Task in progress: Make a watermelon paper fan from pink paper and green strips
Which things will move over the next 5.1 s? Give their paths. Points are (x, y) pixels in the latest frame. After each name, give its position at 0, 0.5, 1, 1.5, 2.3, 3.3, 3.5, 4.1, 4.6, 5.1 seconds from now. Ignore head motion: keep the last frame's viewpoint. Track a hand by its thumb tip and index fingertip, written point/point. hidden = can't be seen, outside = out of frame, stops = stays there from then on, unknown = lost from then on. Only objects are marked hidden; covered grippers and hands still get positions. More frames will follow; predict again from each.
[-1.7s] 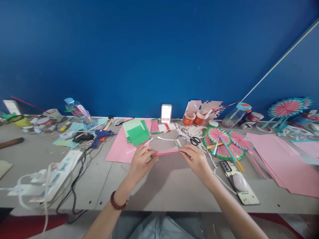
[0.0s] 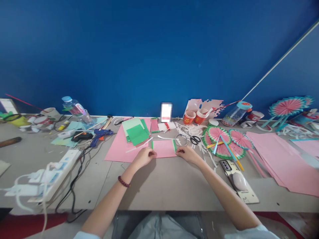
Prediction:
left hand: (156, 155)/(156, 156) (154, 156)/(155, 157) (155, 156)/(154, 157) (155, 157)/(155, 157) (154, 157)/(154, 157) (155, 156)/(159, 157) (155, 159)/(159, 158) (161, 171)/(161, 159) stops
right hand: (178, 154)/(177, 155) (178, 155)/(177, 157) (178, 155)/(177, 157) (177, 155)/(177, 157) (177, 155)/(177, 156) (178, 156)/(177, 156) (178, 155)/(176, 156) (176, 160)/(174, 161) (175, 168)/(171, 159) (173, 170)/(168, 159)

